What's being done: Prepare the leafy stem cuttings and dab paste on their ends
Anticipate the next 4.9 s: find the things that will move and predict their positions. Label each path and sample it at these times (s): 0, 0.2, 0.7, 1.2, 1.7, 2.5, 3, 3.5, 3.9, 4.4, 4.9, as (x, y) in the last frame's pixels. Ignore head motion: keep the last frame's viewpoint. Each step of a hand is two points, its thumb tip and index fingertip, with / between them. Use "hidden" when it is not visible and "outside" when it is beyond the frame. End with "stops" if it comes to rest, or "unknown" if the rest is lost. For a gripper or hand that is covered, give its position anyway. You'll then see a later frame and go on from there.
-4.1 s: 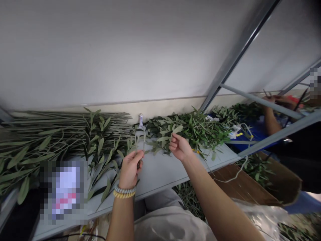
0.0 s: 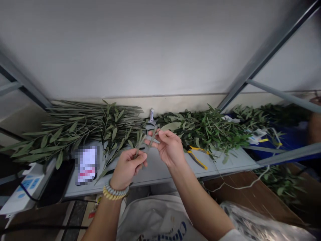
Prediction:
long branched green stem: (135, 159) (139, 158) (147, 156) (144, 160) (146, 161) (148, 159) (149, 157) (151, 157) (154, 156) (157, 156) (159, 156)
small green leaf sprig: (170, 127) (173, 127) (177, 128) (173, 136) (178, 135) (182, 134) (183, 131) (183, 132) (185, 131) (187, 132) (189, 135)
left hand: (149, 153)/(146, 159) (152, 154)/(148, 160) (159, 154)/(155, 163) (157, 158)/(151, 166) (159, 159)/(153, 166) (160, 158)/(154, 166) (161, 157)/(156, 164) (161, 156)/(157, 164) (164, 156)/(159, 163) (167, 157)/(161, 163) (170, 158)/(165, 162)
right hand: (159, 132)/(162, 136) (162, 132)/(165, 137) (169, 132)/(172, 137) (166, 138)/(171, 142) (170, 139)/(173, 144) (173, 137)/(174, 139) (175, 135)/(174, 141) (173, 135)/(169, 142) (175, 134)/(171, 142) (178, 135)/(176, 142) (178, 136)/(173, 143)

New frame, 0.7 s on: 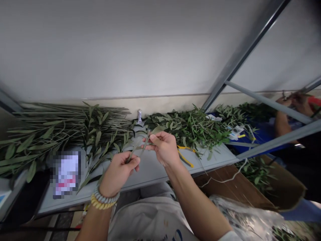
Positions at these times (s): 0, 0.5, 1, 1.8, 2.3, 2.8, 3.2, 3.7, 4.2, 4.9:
long branched green stem: (128, 161) (125, 166) (127, 166) (130, 164) (132, 162) (134, 161) (137, 160) (140, 160) (142, 159) (140, 157)
small green leaf sprig: (159, 130) (154, 139) (160, 137) (166, 136) (166, 132) (166, 133) (168, 132) (170, 133) (172, 136) (163, 133)
left hand: (142, 158)/(137, 167) (140, 162)/(134, 170) (142, 163)/(136, 171) (144, 162)/(138, 170) (145, 160)/(140, 168) (146, 159)/(141, 168) (149, 159)/(143, 167) (151, 160)/(146, 167) (154, 160)/(149, 165) (151, 153)/(147, 163)
right hand: (150, 135)/(154, 140) (147, 141)/(153, 145) (152, 142)/(156, 147) (156, 139)/(158, 141) (157, 137)/(158, 143) (156, 137)/(153, 145) (158, 136)/(155, 144) (161, 137)/(160, 144) (161, 138)/(157, 146) (153, 137)/(153, 145)

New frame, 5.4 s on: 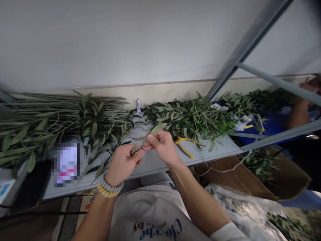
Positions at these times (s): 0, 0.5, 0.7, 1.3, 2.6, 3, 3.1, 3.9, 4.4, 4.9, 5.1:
long branched green stem: (132, 154) (134, 155) (133, 152) (139, 139) (135, 147) (136, 147) (137, 147) (134, 150) (136, 147) (139, 146) (132, 150)
small green leaf sprig: (158, 129) (157, 131) (158, 128) (160, 119) (162, 123) (163, 126) (164, 127) (159, 130) (162, 128) (157, 129) (138, 115)
left hand: (144, 151)/(139, 161) (145, 152)/(140, 162) (145, 149)/(141, 157) (154, 134)/(148, 141) (149, 144)/(144, 151) (149, 145)/(145, 152) (149, 145)/(144, 152) (144, 148)/(140, 156) (148, 145)/(142, 154) (152, 143)/(146, 151) (142, 130)/(138, 134)
right hand: (146, 134)/(150, 141) (145, 137)/(150, 144) (148, 135)/(151, 140) (167, 123)/(160, 120) (153, 130)/(156, 129) (153, 132)/(154, 135) (154, 132)/(153, 134) (147, 136)/(146, 142) (152, 134)/(152, 138) (161, 129)/(160, 124) (158, 137)/(161, 134)

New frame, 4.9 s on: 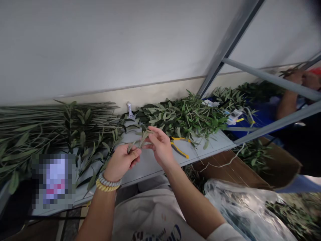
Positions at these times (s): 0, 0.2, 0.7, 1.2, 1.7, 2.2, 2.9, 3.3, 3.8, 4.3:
long branched green stem: (129, 153) (120, 160) (127, 154) (129, 164) (131, 161) (133, 164) (121, 167) (110, 174) (102, 174) (99, 175)
small green leaf sprig: (147, 134) (124, 121) (115, 104) (120, 110) (126, 111) (129, 115) (117, 118) (98, 127) (88, 130) (86, 130)
left hand: (142, 149)/(137, 158) (130, 137)/(127, 141) (126, 128)/(124, 126) (127, 136)/(129, 141) (130, 143)/(131, 142) (132, 147)/(134, 145) (118, 151)/(119, 148) (99, 155)/(107, 158) (91, 161)/(99, 163) (89, 159)/(96, 163)
right hand: (150, 133)/(150, 128) (149, 142)/(153, 138) (134, 170)/(129, 180) (140, 160)/(141, 167) (150, 145)/(147, 138) (152, 139)/(149, 136) (147, 140)/(144, 137) (137, 122)/(135, 119) (128, 118)/(126, 109) (133, 119)/(125, 112)

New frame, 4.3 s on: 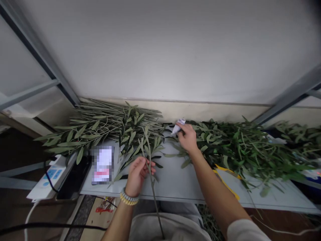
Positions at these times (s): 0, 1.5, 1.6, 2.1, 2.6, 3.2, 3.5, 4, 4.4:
long branched green stem: (151, 178) (175, 181) (175, 181) (174, 182) stops
small green leaf sprig: (146, 132) (179, 139) stops
white and blue paste tube: (178, 127) (216, 160) (215, 161) (206, 161) (199, 160) (200, 162) (201, 162) (199, 161) (198, 162)
left hand: (146, 159)/(148, 164) (181, 167)/(173, 164) (182, 167)/(174, 162) (181, 169)/(178, 168) (179, 169)/(177, 171) (180, 170)/(177, 173) stops
right hand: (181, 132)/(175, 123) (208, 160)/(203, 159) (205, 160)/(201, 159) (196, 159)/(192, 160) (191, 157)/(186, 159) (192, 159)/(186, 160) (192, 158)/(187, 161) (191, 157)/(188, 161) (190, 158)/(183, 160)

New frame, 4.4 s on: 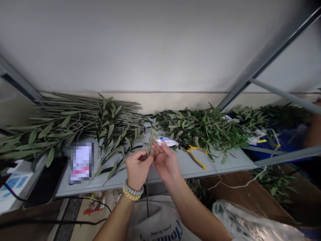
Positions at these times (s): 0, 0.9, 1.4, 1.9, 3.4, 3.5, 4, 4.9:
long branched green stem: (147, 165) (135, 169) (124, 162) (115, 165) (139, 162) (140, 162) (134, 161) (137, 161)
small green leaf sprig: (154, 125) (127, 123) (122, 123) (111, 127) (141, 124) (142, 124) (135, 127) (133, 124)
white and blue paste tube: (167, 142) (215, 131) (161, 115) (149, 111) stops
left hand: (154, 153)/(153, 156) (138, 150)/(135, 152) (130, 148)/(127, 149) (120, 151)/(117, 151) (145, 148)/(142, 148) (147, 148)/(144, 149) (140, 147)/(136, 148) (143, 149)/(137, 146)
right hand: (162, 140)/(156, 143) (205, 126)/(204, 126) (162, 115)/(160, 112) (150, 112)/(150, 111) (161, 136)/(158, 134) (165, 137)/(160, 132) (174, 155)/(172, 154) (179, 127)/(176, 125)

